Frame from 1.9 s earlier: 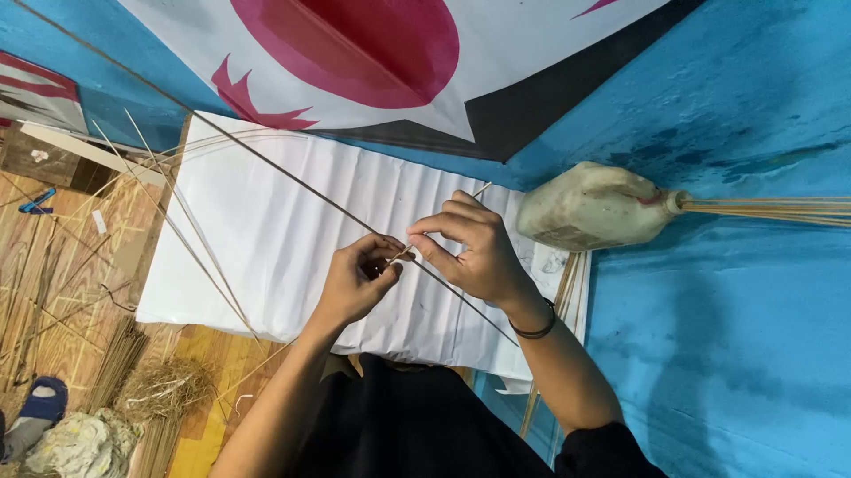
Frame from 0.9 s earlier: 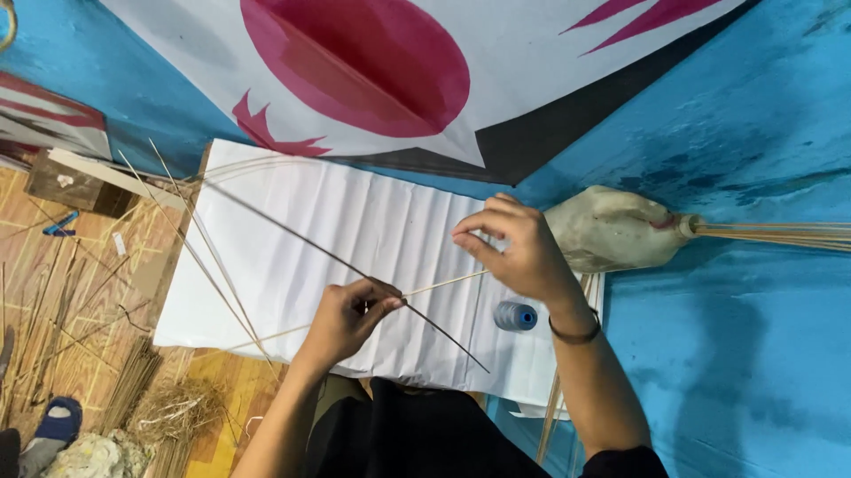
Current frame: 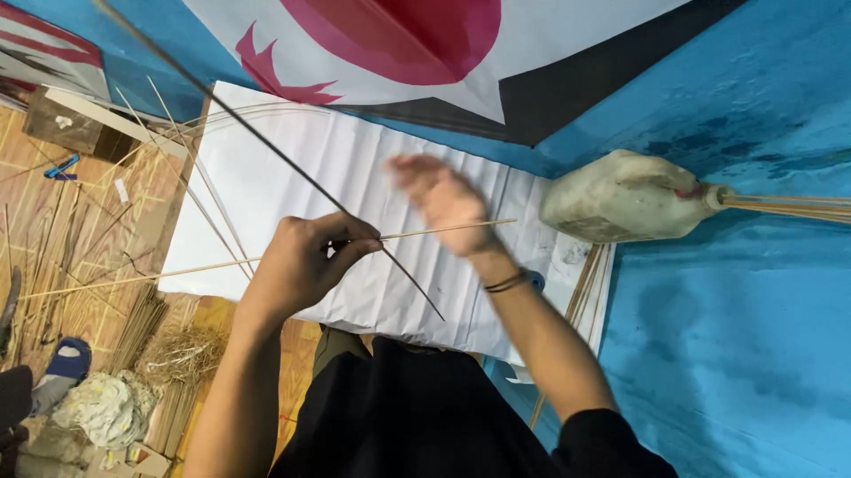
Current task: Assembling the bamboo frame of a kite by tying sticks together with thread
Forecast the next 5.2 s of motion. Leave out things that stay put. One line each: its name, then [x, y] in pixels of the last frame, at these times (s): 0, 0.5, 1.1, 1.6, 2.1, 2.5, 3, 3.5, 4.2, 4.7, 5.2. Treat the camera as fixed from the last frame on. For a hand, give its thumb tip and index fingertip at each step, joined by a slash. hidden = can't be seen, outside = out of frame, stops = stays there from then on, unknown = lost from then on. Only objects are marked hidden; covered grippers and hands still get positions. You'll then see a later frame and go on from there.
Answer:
crossed bamboo sticks (kite frame): [378, 239] [389, 232] [412, 213] [396, 189] [379, 171] [373, 189] [364, 196] [361, 236] [405, 267] [390, 237] [410, 240]
left hand: [374, 244]/[371, 242] [381, 236]/[377, 238] [405, 218]/[399, 219] [393, 194]/[387, 193] [382, 173]/[374, 176] [374, 191]/[368, 198] [366, 195]/[361, 195] [363, 239]/[364, 236] [401, 272]/[397, 270] [389, 246]/[389, 249] [406, 244]/[407, 247]
right hand: [448, 167]/[407, 152] [398, 231]/[390, 229] [425, 203]/[415, 207] [464, 232]/[466, 232] [449, 258]/[443, 256] [448, 257]/[442, 254] [421, 260]/[415, 264] [490, 188]/[485, 182] [405, 257]/[405, 263] [570, 156]/[573, 144] [428, 231]/[414, 232]

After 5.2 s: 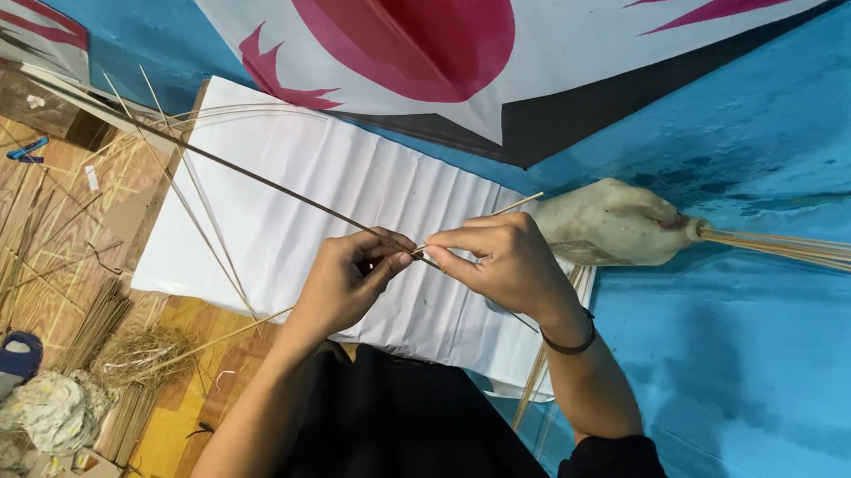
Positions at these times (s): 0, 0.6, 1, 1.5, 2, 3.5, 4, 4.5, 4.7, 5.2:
crossed bamboo sticks (kite frame): [414, 252] [407, 228] [413, 233] [417, 234] [418, 234] stops
left hand: [409, 256]/[410, 258] [402, 231]/[406, 229] [414, 235]/[417, 227] [410, 237]/[416, 226] [412, 239]/[416, 228] [419, 243]/[423, 231] stops
right hand: [435, 245]/[422, 246] [448, 249]/[439, 250] [445, 248]/[438, 253] [461, 259]/[454, 264] [468, 260]/[462, 267] [472, 266]/[466, 273] [466, 269]/[460, 276] [467, 270]/[458, 269] [473, 261]/[463, 260] [469, 261]/[458, 262]

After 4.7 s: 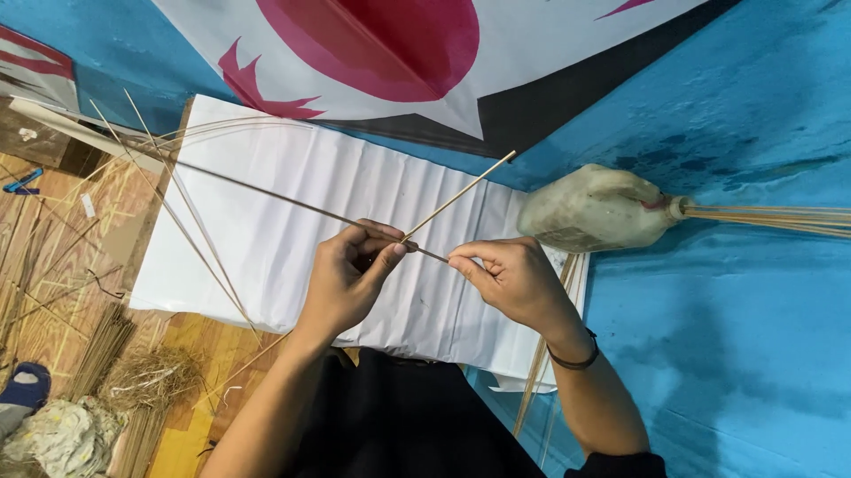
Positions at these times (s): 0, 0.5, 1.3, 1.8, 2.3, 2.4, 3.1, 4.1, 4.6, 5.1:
crossed bamboo sticks (kite frame): [403, 240] [408, 239] [419, 250] [419, 250] [418, 249] [418, 248] [420, 247] [411, 252] [388, 282] [323, 232]
left hand: [403, 247]/[402, 240] [408, 243]/[407, 241] [420, 252]/[417, 252] [419, 254]/[420, 255] [425, 269]/[417, 253] [426, 258]/[420, 252] [418, 251]/[422, 254] [408, 252]/[409, 251] [382, 279]/[383, 285] [319, 232]/[317, 227]
right hand: [458, 260]/[449, 260] [453, 261]/[443, 263] [440, 264]/[441, 279] [431, 241]/[420, 243] [425, 237]/[420, 242] [426, 236]/[421, 240] [429, 235]/[422, 239] [436, 235]/[431, 227] [454, 214]/[460, 216] [422, 262]/[424, 264]

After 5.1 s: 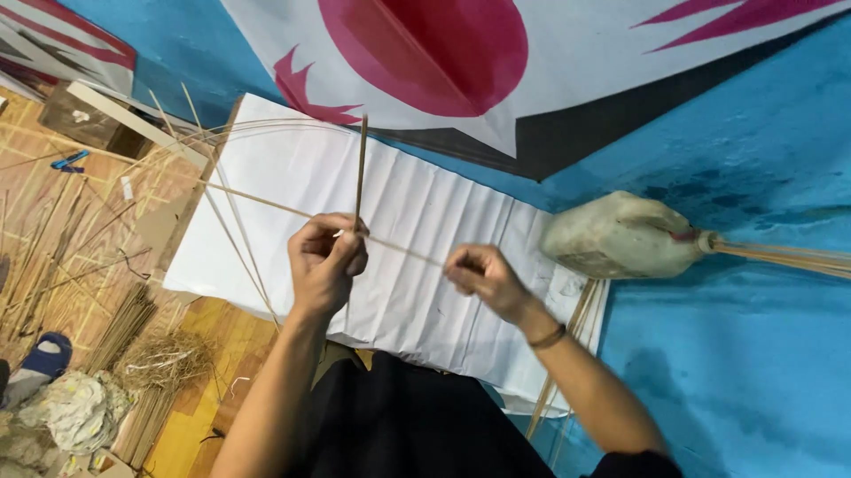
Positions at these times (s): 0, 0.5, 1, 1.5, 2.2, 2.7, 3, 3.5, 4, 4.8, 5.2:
crossed bamboo sticks (kite frame): [356, 232] [375, 212] [390, 301] [341, 207] [379, 274] [340, 222] [339, 200] [361, 279] [339, 199] [347, 210] [364, 229]
left hand: [353, 232]/[351, 227] [369, 212]/[371, 211] [382, 298]/[383, 302] [341, 207]/[341, 207] [366, 272]/[370, 281] [337, 221]/[335, 219] [339, 199]/[338, 193] [359, 276]/[358, 281] [335, 199]/[336, 192] [340, 220]/[343, 208] [361, 234]/[357, 219]
right hand: [447, 271]/[448, 273] [446, 308]/[437, 313] [475, 208]/[474, 209] [432, 287]/[428, 287] [489, 225]/[487, 229] [417, 296]/[416, 291] [425, 304]/[415, 304] [468, 198]/[465, 201] [410, 278]/[410, 278] [436, 277]/[428, 274] [447, 288]/[441, 283]

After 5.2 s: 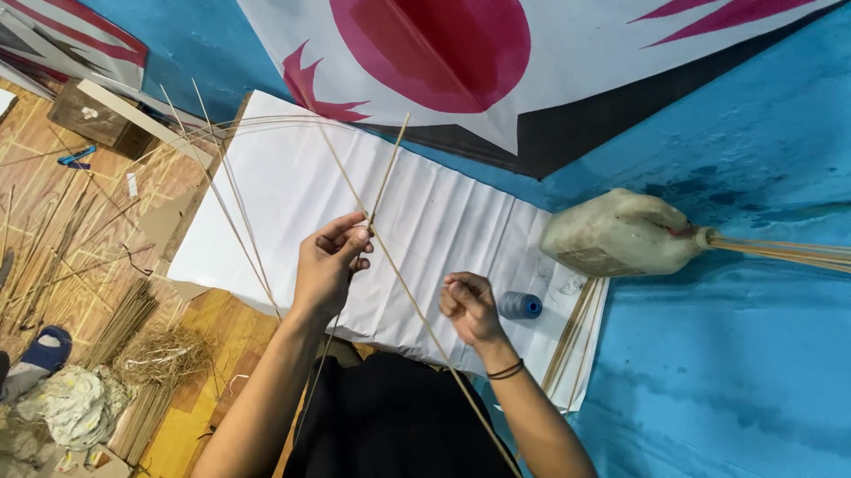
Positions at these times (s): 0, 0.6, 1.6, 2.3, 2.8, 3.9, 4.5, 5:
crossed bamboo sticks (kite frame): [370, 226] [395, 240] [410, 247] [384, 260] [366, 217] [369, 212] [406, 306] [377, 224]
left hand: [366, 231]/[362, 216] [390, 247]/[400, 223] [405, 252]/[408, 254] [379, 264]/[378, 255] [360, 223]/[355, 214] [368, 219]/[365, 207] [399, 303]/[404, 306] [373, 230]/[371, 215]
right hand: [451, 286]/[445, 281] [446, 309]/[442, 305] [502, 295]/[494, 290] [443, 218]/[443, 218] [435, 305]/[429, 302] [429, 302]/[422, 301] [504, 243]/[497, 247] [437, 315]/[429, 315]

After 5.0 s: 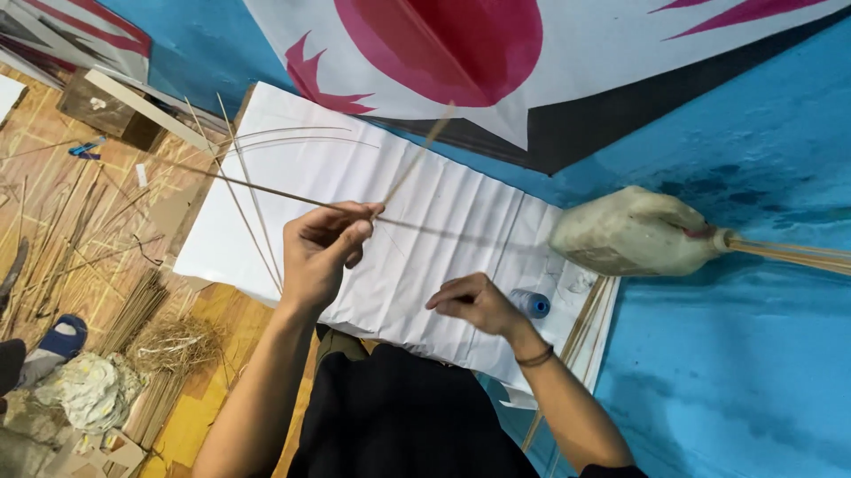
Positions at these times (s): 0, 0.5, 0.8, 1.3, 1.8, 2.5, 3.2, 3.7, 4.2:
crossed bamboo sticks (kite frame): [374, 218] [382, 244] [405, 313] [370, 212] [391, 224] [384, 221] [391, 210] stops
left hand: [370, 224]/[367, 209] [372, 249]/[381, 248] [402, 311]/[406, 315] [369, 219]/[365, 204] [385, 230]/[391, 226] [378, 237]/[383, 236] [385, 224]/[388, 228] stops
right hand: [436, 309]/[429, 309] [493, 296]/[476, 293] [493, 214]/[487, 217] [435, 289]/[429, 295] [483, 301]/[472, 303] [474, 296]/[464, 298] [477, 289]/[464, 284] [468, 313]/[462, 275] [446, 326]/[447, 280]

